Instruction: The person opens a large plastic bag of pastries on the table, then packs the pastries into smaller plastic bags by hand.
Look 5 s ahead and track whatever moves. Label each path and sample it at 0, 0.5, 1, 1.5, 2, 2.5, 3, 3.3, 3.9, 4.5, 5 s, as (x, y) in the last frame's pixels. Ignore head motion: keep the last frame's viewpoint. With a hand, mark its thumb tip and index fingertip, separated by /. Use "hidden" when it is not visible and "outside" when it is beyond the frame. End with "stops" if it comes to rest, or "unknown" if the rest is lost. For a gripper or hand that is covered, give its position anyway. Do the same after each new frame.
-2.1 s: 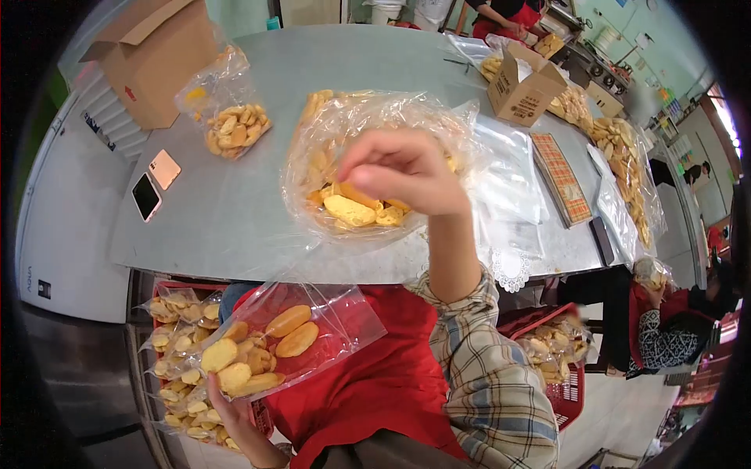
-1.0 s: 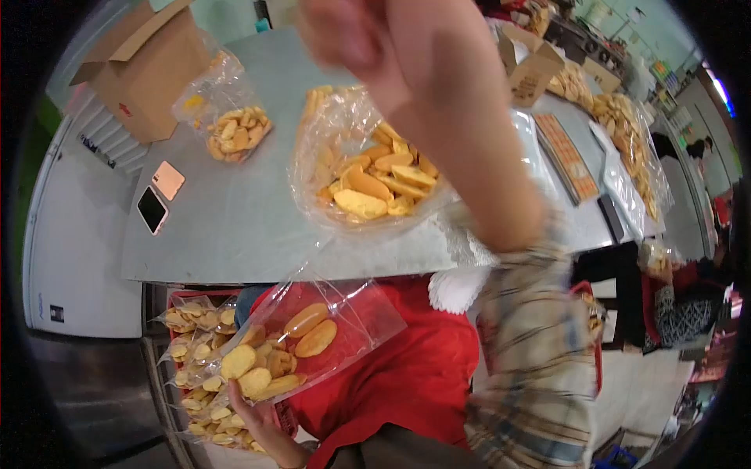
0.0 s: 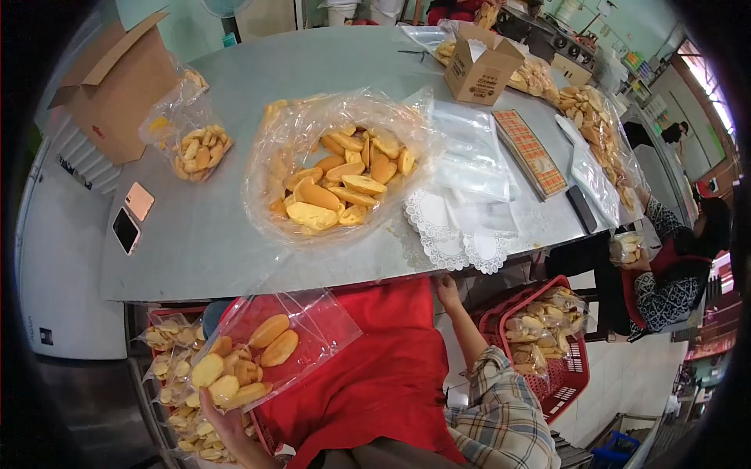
small clear bag of pastries: (270, 347) (266, 349) (266, 350) (266, 349) (268, 349) (267, 350) (267, 351) (267, 350) (267, 351) (254, 359) (251, 360)
white paper doily: (527, 257) (543, 259) (487, 213) (548, 241) (519, 226) (499, 228) (492, 228) (484, 232) (467, 231) stops
golden-brown oval pastry: hidden hidden hidden hidden hidden hidden hidden hidden (336, 175) (294, 334) (259, 354)
left hand: (196, 389)/(203, 376) (197, 389)/(205, 377) (199, 391)/(206, 376) (199, 388)/(207, 376) (200, 392)/(205, 379) (201, 391)/(207, 377) (203, 394)/(210, 379) (205, 395)/(211, 379) (211, 395)/(214, 379) (195, 387)/(201, 372) (200, 400)/(207, 385)
right hand: (435, 276)/(432, 276) (555, 264)/(549, 261) (495, 237)/(495, 226) (553, 258)/(551, 251) (518, 250)/(515, 239) (497, 240)/(496, 235) (485, 237)/(488, 232) (452, 257)/(458, 248) (322, 197)/(319, 179) (312, 329)/(289, 318) (315, 222)/(307, 208)

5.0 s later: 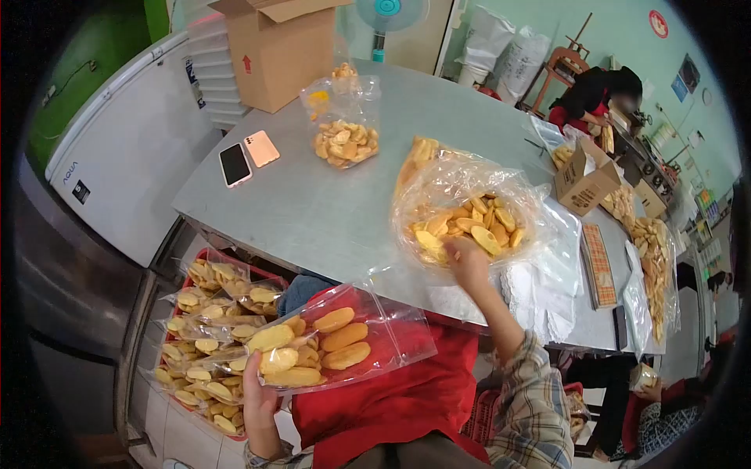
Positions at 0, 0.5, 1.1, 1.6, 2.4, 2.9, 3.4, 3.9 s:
golden-brown oval pastry: (344, 338) (344, 338) (343, 338) (342, 337) (351, 334) (346, 323) stops
golden-brown oval pastry: hidden hidden (466, 226) (474, 227) (353, 365) (352, 357) stops
left hand: (256, 352)/(267, 341) (255, 354)/(268, 343) (253, 356)/(263, 344) (253, 355)/(265, 342) (272, 323)/(277, 310) (256, 333)/(268, 324) stops
right hand: (446, 254)/(445, 240) (483, 248)/(488, 237) (477, 230)/(471, 219) (475, 232)/(475, 213) (378, 368)/(369, 358) (460, 189)/(460, 178) (433, 215)/(429, 200) (477, 226)/(477, 209)

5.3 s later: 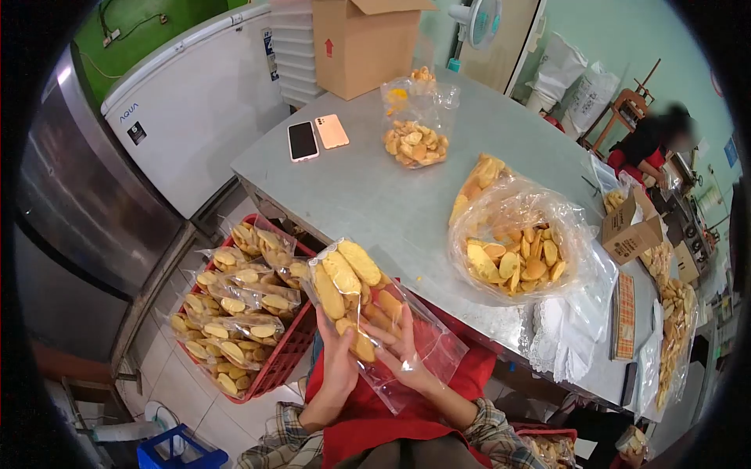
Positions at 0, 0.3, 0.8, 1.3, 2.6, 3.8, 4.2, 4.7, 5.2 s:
small clear bag of pastries: (375, 319) (385, 322) (336, 311) (326, 302) (363, 317) (332, 317) (360, 322) (375, 336) (373, 353)
yellow oval pastry: (508, 266) (508, 266) (507, 261) (468, 296) (353, 328) (312, 335) (340, 343) (353, 358) hidden
long pale yellow pastry: (481, 261) (481, 261) (481, 261) (481, 261) (481, 261) (479, 275) (370, 331) (377, 342) (373, 368)
left hand: (348, 330)/(325, 306) (369, 340)/(328, 303) (325, 328)/(281, 310) (313, 317)/(278, 297) (340, 323)/(311, 295) (320, 328)/(274, 320) (355, 341)/(301, 324) (334, 363)/(316, 334) (357, 372)/(367, 349)
right hand: (377, 349)/(412, 305) (374, 360)/(407, 313) (504, 263)/(513, 264) (463, 307)/(463, 283) (374, 351)/(366, 319) (476, 282)/(483, 273) (379, 345)/(371, 321) (400, 341)/(395, 306) (389, 363)/(380, 352)

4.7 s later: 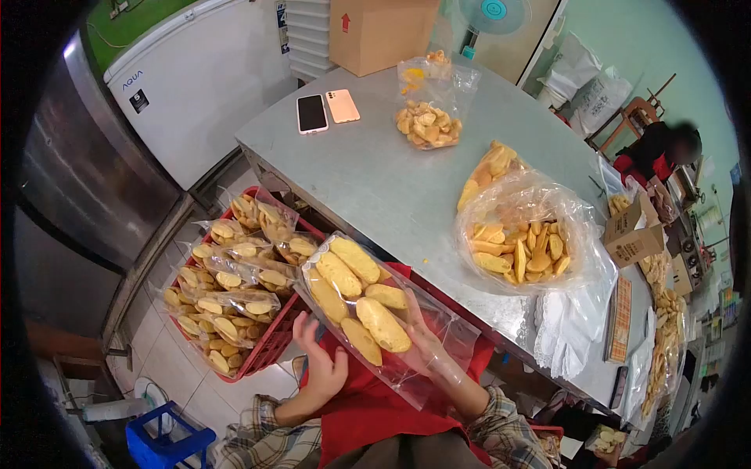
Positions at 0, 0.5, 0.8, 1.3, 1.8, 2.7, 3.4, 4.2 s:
small clear bag of pastries: (381, 319) (376, 336) (373, 337) (373, 337) (378, 332) (370, 330) (371, 330) (378, 327)
long pale yellow pastry: (383, 325) (375, 352) (372, 359) (369, 357) (368, 343) (365, 341) (360, 333) (372, 330)
left hand: (336, 345)/(318, 314) (358, 356)/(371, 332) (356, 357)/(369, 342) (352, 358)/(365, 342) (353, 361)/(348, 327) (358, 339)/(325, 313) (353, 338)/(324, 316) (361, 338)/(329, 317)
right hand: (409, 325)/(403, 288) (392, 347)/(383, 336) (388, 360)/(389, 339) (373, 362)/(376, 346) (383, 348)/(409, 310) (362, 358)/(363, 329) (385, 342)/(385, 326) (395, 336)/(382, 308)

